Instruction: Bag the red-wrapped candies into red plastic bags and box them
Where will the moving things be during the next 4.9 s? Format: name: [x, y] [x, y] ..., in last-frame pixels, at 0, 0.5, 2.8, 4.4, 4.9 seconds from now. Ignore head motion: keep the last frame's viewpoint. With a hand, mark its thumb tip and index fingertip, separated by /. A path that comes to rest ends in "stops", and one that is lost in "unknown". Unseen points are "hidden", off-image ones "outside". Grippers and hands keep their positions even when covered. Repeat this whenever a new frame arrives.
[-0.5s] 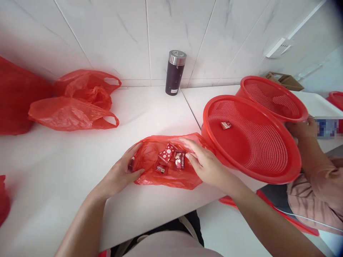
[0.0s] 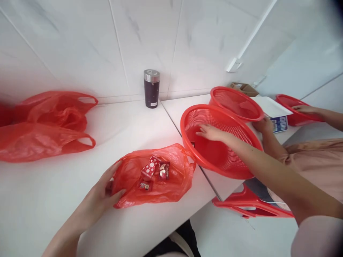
red plastic bag: [153, 176] [152, 177] [150, 128] [112, 176] [76, 199]
single red-wrapped candy: [192, 144] [198, 140] hidden hidden hidden
left hand: [129, 184]/[122, 161] [130, 183]/[122, 160] [49, 89]/[36, 102] unknown

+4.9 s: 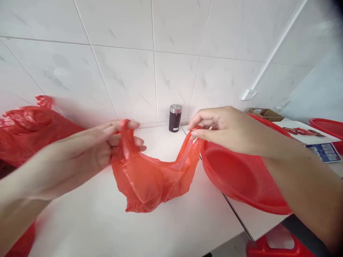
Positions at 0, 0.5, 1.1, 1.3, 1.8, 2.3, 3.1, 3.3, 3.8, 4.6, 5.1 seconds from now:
red plastic bag: [153, 180] [149, 186] [154, 173] [158, 187] [151, 177] [158, 180] [159, 178] [158, 176] [152, 176] [74, 201] [38, 233]
left hand: [118, 127]/[137, 129] [154, 138]/[147, 161] [141, 156]/[154, 157] [149, 156]/[159, 150] [143, 171]/[157, 157] [144, 160]/[150, 155] [144, 165]/[145, 164] [141, 166]/[144, 165] [123, 173]/[124, 171] [50, 200]/[44, 210] [129, 204]/[121, 193]
right hand: [194, 134]/[189, 133] [153, 148]/[153, 142] [160, 144]/[151, 140] [158, 154]/[151, 156] [172, 147]/[167, 147] [169, 157]/[164, 153] [176, 159]/[172, 157] [179, 160]/[174, 156] [182, 158]/[177, 154] [173, 159]/[174, 160] [174, 158]/[174, 160]

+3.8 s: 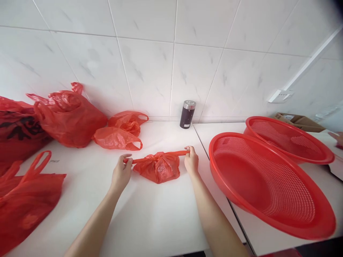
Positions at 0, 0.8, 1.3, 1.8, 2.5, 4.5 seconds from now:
red plastic bag: [158, 167] [92, 174] [66, 193] stops
left hand: [132, 157]/[133, 156] [74, 166]/[69, 173] [134, 185]/[129, 174] [147, 170]/[142, 162] [145, 167]/[142, 157] [132, 145]/[136, 153]
right hand: [189, 154]/[185, 149] [179, 153]/[180, 155] [181, 152]/[181, 154] [180, 151]/[178, 154] [176, 154]/[176, 158] [186, 199]/[190, 209]

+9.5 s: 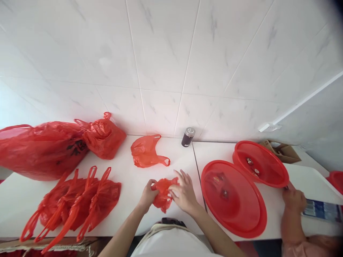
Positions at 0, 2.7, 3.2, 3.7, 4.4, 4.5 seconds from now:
crumpled red plastic bag: [163, 194] [181, 180] [184, 180] [182, 180] stops
handful of red candy packets: [218, 180] [181, 178] [182, 181] [182, 181] hidden hidden
handful of small dark red candies: [225, 193] [225, 193] [220, 189] [216, 185] [186, 180] [176, 184]
left hand: [161, 191]/[158, 186] [171, 186]/[169, 180] [174, 189]/[171, 174] [171, 190]/[171, 189] [172, 192]/[174, 192] [172, 192]/[174, 192]
right hand: [173, 191]/[171, 191] [179, 183]/[180, 179] [213, 174]/[212, 170] [216, 187]/[215, 182] [188, 185]/[185, 181] [179, 189]/[177, 183]

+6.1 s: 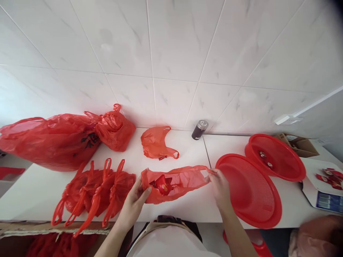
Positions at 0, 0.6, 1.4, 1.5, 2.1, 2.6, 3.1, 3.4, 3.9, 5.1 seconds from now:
crumpled red plastic bag: [170, 185] [160, 175] [158, 181] [159, 180] [159, 189] [159, 187] [162, 188] [162, 192] [155, 203] [164, 204]
loose red plastic bag with loop handles: [156, 143] [156, 143] [170, 153] stops
left hand: [150, 186]/[147, 171] [153, 186]/[153, 176] [147, 184]/[145, 171] [147, 184]/[145, 171] [148, 195]/[148, 181] [147, 190]/[146, 175] [137, 193]/[134, 199] [133, 184]/[134, 182] unknown
right hand: [208, 172]/[207, 174] [162, 160]/[157, 160] [180, 174]/[176, 167] [183, 177]/[181, 169] [169, 179]/[167, 176] [164, 184]/[158, 182] [194, 182]/[192, 173] [196, 175]/[195, 172] [170, 194]/[163, 192] [165, 192]/[161, 191]

